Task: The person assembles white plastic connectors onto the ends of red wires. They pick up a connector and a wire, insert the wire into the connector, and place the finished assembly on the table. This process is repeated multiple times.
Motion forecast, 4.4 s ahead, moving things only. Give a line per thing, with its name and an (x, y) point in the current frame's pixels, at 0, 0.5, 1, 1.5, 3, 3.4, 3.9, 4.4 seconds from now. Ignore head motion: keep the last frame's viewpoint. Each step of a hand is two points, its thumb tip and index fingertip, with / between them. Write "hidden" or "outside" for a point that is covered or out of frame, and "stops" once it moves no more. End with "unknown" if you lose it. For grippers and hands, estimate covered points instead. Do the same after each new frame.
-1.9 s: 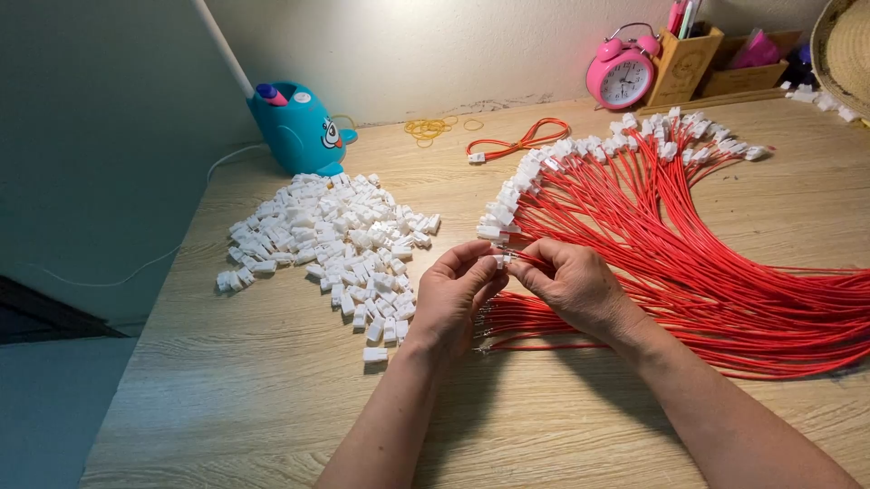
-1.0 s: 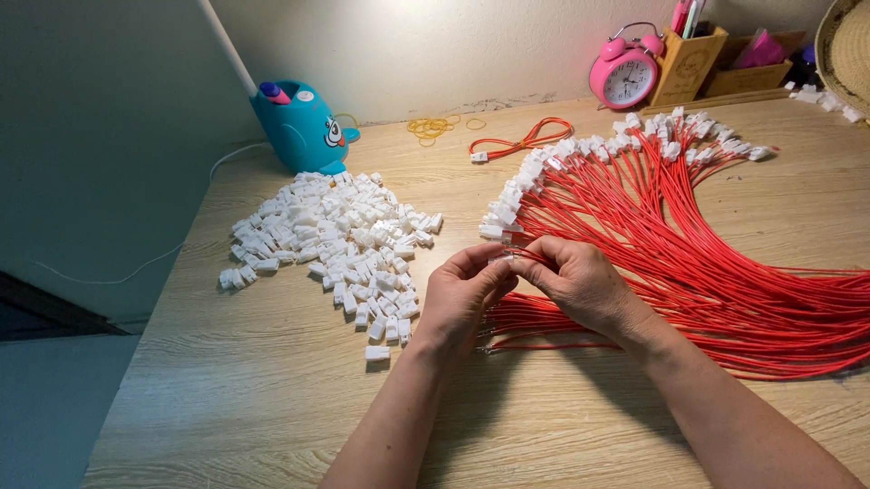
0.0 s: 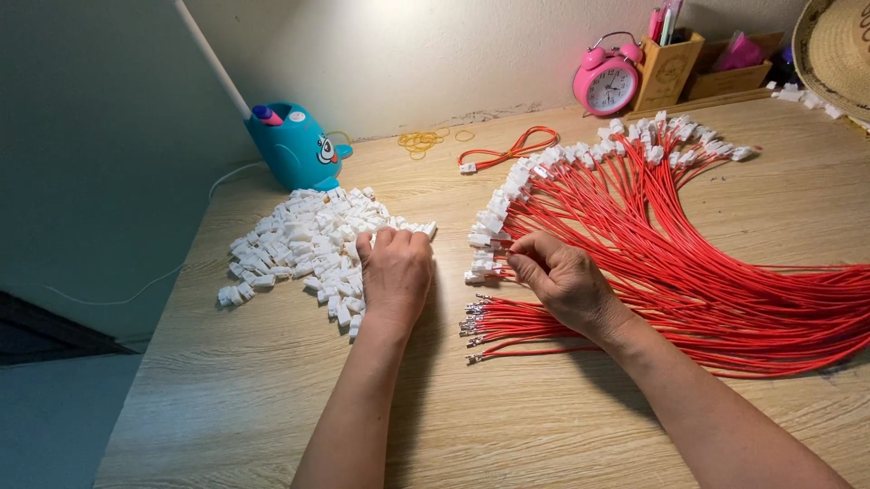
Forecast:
red wire: (506, 251) (505, 262) (505, 267) (508, 266) (509, 269) (508, 270) (510, 271) (511, 255)
left hand: (423, 253)/(421, 252) (480, 273)/(479, 254) (484, 267)/(485, 261) (477, 269)/(483, 257) (465, 268)/(471, 259) (470, 268)/(475, 261) (480, 269)/(483, 262) (413, 237)/(413, 221)
right hand: (512, 255)/(510, 258) (511, 263)/(502, 268) (509, 268)/(502, 271) (514, 272)/(508, 270) (513, 279)/(507, 270) (513, 280)/(507, 270) (508, 284)/(504, 277) (522, 260)/(518, 254)

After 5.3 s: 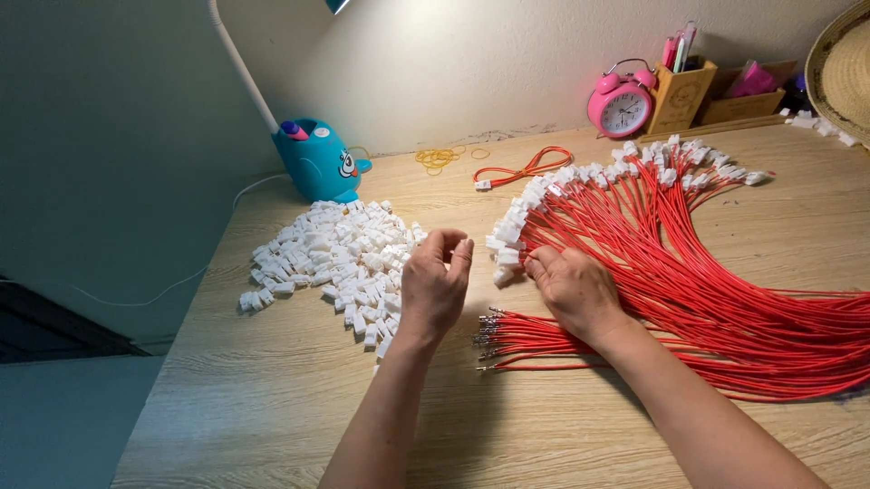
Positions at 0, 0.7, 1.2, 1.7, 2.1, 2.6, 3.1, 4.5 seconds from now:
white plastic connector: hidden (481, 282) (493, 292) (507, 290) (513, 280) (529, 268) (518, 279) (497, 279)
white plastic connector: hidden (472, 277) (483, 288) (488, 282) (492, 277) (497, 271) hidden hidden
left hand: (465, 241)/(467, 242) (459, 267)/(469, 260) (475, 266)/(482, 266) (491, 276)/(493, 261) (509, 282)/(514, 274) (498, 275)/(506, 268) (508, 279)/(515, 277) (485, 281)/(493, 268)
right hand: (529, 262)/(533, 264) (527, 275)/(516, 278) (516, 290)/(511, 288) (509, 286)/(501, 279) (522, 276)/(517, 275) (531, 261)/(526, 263) (516, 275)/(511, 267) (531, 280)/(531, 279)

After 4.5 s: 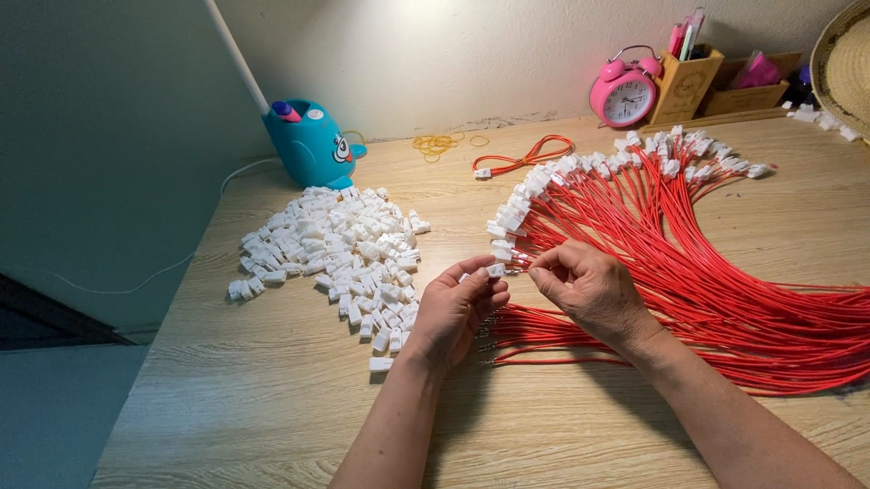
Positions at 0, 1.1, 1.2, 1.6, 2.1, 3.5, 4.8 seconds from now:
white plastic connector: (496, 270) (505, 274) (504, 274) (511, 276) (532, 222) stops
white plastic connector: hidden (470, 280) (471, 279) (474, 281) hidden (483, 267) (495, 272)
red wire: (525, 269) (524, 273) (523, 273) (524, 276) (558, 232) hidden hidden
left hand: (485, 271)/(492, 258) (496, 275)/(499, 260) (496, 274)/(500, 261) (502, 275)/(504, 262) (441, 256)/(441, 245) (474, 260)/(476, 251) (493, 273)/(495, 255)
right hand: (533, 271)/(533, 270) (526, 279)/(527, 278) (526, 280)/(528, 279) (522, 279)/(525, 280) (567, 249)/(571, 207) (527, 267)/(526, 267) (524, 272)/(525, 273)

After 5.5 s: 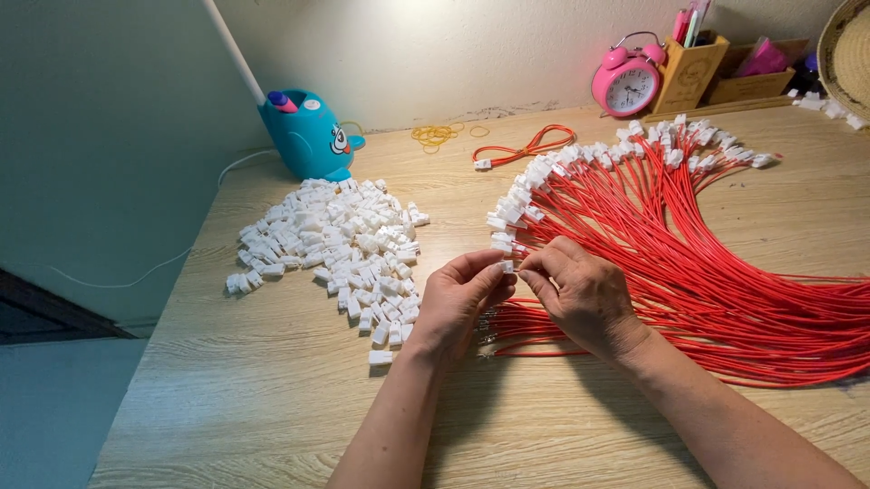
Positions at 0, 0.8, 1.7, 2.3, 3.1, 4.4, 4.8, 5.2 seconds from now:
white plastic connector: (507, 266) (508, 266) (532, 218) hidden hidden hidden hidden hidden
red wire: (521, 268) (523, 267) (552, 228) hidden hidden hidden hidden hidden
left hand: (502, 266)/(502, 253) (509, 269)/(505, 253) (380, 234)/(372, 222) (347, 231)/(339, 220) (461, 249)/(477, 245) (482, 252)/(482, 249) (479, 258)/(487, 250) (479, 260)/(490, 250)
right hand: (522, 271)/(525, 273) (521, 268)/(523, 267) (541, 238)/(540, 224) (417, 263)/(410, 255) (492, 268)/(496, 250) (530, 253)/(524, 248) (533, 249)/(528, 254) (534, 258)/(532, 269)

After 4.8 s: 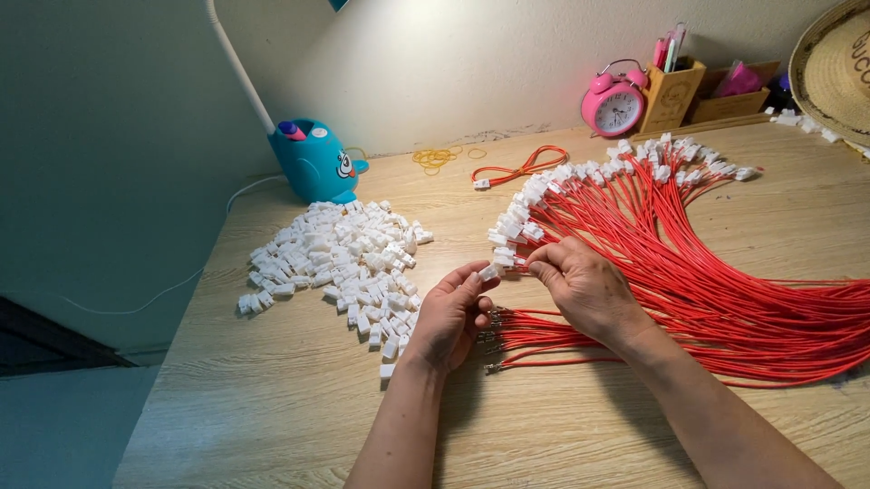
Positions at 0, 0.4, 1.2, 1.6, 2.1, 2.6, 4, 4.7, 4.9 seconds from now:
white plastic connector: (489, 272) (491, 275) (500, 281) (506, 284) (536, 222) hidden hidden hidden hidden
white plastic connector: hidden hidden hidden (469, 293) (462, 288) (496, 287) (475, 259) (488, 268) (488, 271)
red wire: (523, 266) (521, 273) (523, 278) (520, 282) (558, 234) hidden hidden hidden hidden
red wire: hidden hidden hidden hidden hidden hidden (524, 315) (518, 270) (519, 271)
left hand: (479, 271)/(486, 263) (479, 273)/(489, 263) (492, 278)/(498, 272) (499, 279)/(504, 274) (438, 251)/(472, 262) (466, 253)/(509, 260) (473, 261)/(474, 257) (482, 270)/(486, 260) (483, 274)/(490, 260)
right hand: (530, 260)/(525, 266) (532, 269)/(531, 280) (529, 279)/(534, 285) (518, 281)/(524, 289) (564, 249)/(561, 219) (492, 295)/(496, 286) (529, 313)/(543, 311) (522, 274)/(520, 269) (527, 275)/(524, 269)

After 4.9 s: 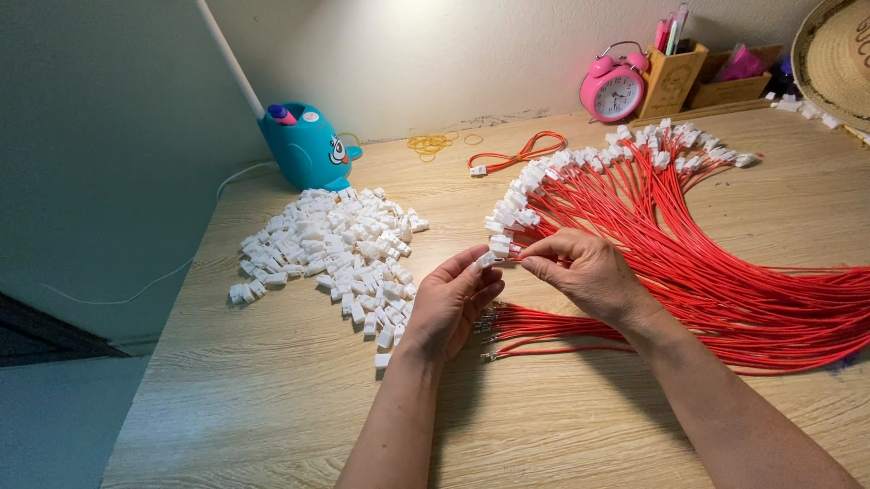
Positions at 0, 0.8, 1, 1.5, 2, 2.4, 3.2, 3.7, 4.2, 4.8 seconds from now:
white plastic connector: (485, 259) (493, 263) (494, 264) (504, 268) (528, 219) (528, 219) hidden hidden hidden hidden
red wire: (517, 259) (519, 262) (520, 263) (519, 267) (554, 229) hidden hidden hidden hidden hidden
bundle of red wires with connectors: (601, 225) (601, 225) (601, 225) (601, 225) (601, 225) (601, 225) (601, 225) (601, 229) (619, 182) (603, 204)
left hand: (480, 263)/(487, 248) (484, 268)/(491, 251) (486, 268)/(491, 252) (498, 269)/(501, 257) (445, 250)/(444, 236) (449, 255)/(449, 239) (538, 313)/(533, 310) (538, 312)/(533, 309) (535, 310)/(533, 308) (522, 295)/(527, 284)
right hand: (524, 263)/(521, 257) (530, 264)/(529, 263) (528, 264)/(527, 264) (521, 270)/(518, 270) (565, 237)/(567, 203) (522, 303)/(527, 304) (546, 253)/(561, 209) (540, 254)/(563, 243) (577, 190)/(606, 190) (547, 214)/(557, 191)

